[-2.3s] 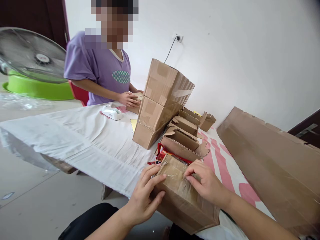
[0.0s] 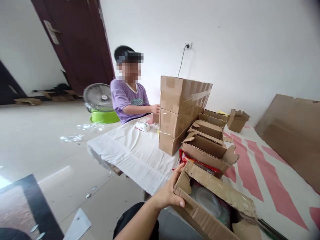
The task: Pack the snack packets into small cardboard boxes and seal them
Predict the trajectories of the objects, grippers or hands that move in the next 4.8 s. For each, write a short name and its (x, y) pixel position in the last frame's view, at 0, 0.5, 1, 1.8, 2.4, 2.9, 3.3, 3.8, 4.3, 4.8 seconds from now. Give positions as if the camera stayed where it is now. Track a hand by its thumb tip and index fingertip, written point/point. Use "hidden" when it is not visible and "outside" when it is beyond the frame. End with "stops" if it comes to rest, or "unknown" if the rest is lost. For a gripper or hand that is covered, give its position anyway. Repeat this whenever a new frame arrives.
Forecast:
small taped cardboard box: (215, 205) (216, 207) (211, 204) (210, 203) (217, 213) (212, 207) (210, 204) (210, 203) (211, 206) (209, 202)
left hand: (182, 208)/(186, 163) (184, 208)/(183, 168) (182, 207)/(183, 168) (184, 203)/(186, 175) (197, 201)/(203, 191) (193, 176)/(197, 163) (192, 158)/(189, 154) (202, 178)/(203, 183) (201, 191)/(192, 185) (181, 172)/(184, 167)

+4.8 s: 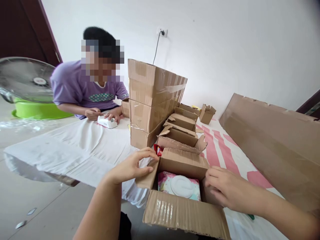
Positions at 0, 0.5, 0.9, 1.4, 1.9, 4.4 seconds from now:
small taped cardboard box: (182, 190) (181, 188) (182, 186) (177, 176) (177, 183) (169, 159)
pink wet wipes pack with white lid: (180, 187) (173, 185) (175, 185) (175, 164) (222, 185) hidden
open cardboard box with torn flaps: (181, 139) (181, 139) (181, 139) (181, 139) (181, 139) (186, 144)
left hand: (155, 167)/(158, 162) (162, 174)/(168, 160) (164, 163)/(172, 159) (152, 155)/(161, 153) (157, 158)/(164, 157) (150, 144)/(157, 147)
right hand: (215, 190)/(210, 193) (192, 206)/(179, 182) (190, 202)/(182, 183) (190, 170)/(183, 155) (234, 200)/(243, 181) (178, 138)/(175, 126)

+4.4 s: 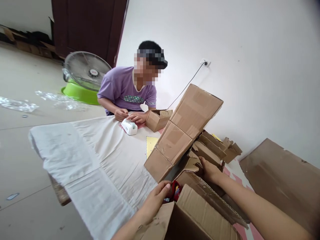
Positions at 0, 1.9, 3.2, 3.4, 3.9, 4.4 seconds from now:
small taped cardboard box: (193, 221) (192, 222) (202, 199) (204, 199) (204, 199) (209, 203)
red snack packet: (174, 191) (186, 176) hidden hidden hidden hidden
open cardboard box with torn flaps: (207, 190) (212, 165) stops
right hand: (199, 177)/(197, 159) (196, 208)/(188, 185) (198, 180)/(194, 170) (198, 180)/(194, 170) (212, 188)/(212, 170) outside

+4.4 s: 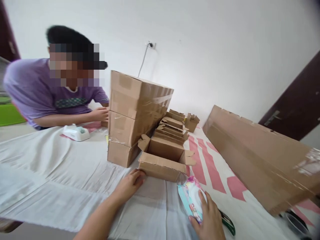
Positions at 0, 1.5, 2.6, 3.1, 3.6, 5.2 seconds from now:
pink wet wipes pack with white lid: (193, 199) (197, 211) (250, 190) (238, 224) (176, 214) (174, 214)
left hand: (143, 179)/(145, 178) (144, 204)/(145, 191) (228, 190)/(204, 156) (223, 237)/(200, 185) (166, 219)/(158, 187) (163, 220)/(156, 190)
right hand: (195, 212)/(200, 192) (194, 219)/(196, 203) (222, 198)/(240, 179) (219, 206)/(213, 188) (171, 214)/(177, 198) (168, 218)/(176, 202)

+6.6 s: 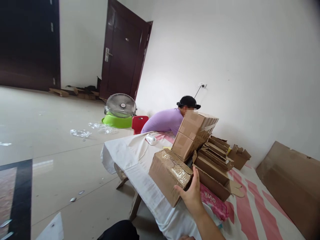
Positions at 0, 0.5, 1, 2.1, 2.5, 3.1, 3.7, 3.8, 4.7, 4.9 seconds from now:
small cardboard box with shiny tape: (170, 175) (168, 191) outside outside outside outside outside outside outside outside
green and black utility knife: outside outside hidden (272, 238) (233, 216) (243, 232) outside outside hidden hidden
right hand: (178, 184)/(193, 168) (181, 204)/(188, 183) outside outside/(283, 238) (263, 233)/(238, 217) outside/(247, 231) outside outside (224, 219)/(219, 219) (224, 218)/(222, 224)

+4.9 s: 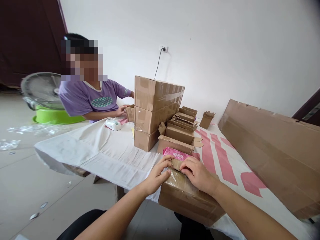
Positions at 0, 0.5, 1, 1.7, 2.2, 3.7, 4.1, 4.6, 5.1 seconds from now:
small cardboard box with shiny tape: (190, 193) (191, 191) (191, 190) (192, 191) (198, 193) (196, 195) stops
left hand: (173, 170)/(173, 171) (174, 169)/(174, 171) (177, 171)/(175, 169) (175, 183)/(176, 187) (182, 202)/(177, 203) (182, 206)/(184, 188) stops
right hand: (183, 168)/(181, 172) (194, 160)/(191, 163) (191, 185)/(186, 181) (217, 207)/(218, 202) (239, 228)/(242, 235) (196, 179)/(194, 174) (196, 180)/(196, 178) (200, 175)/(197, 179) (198, 176)/(196, 178)

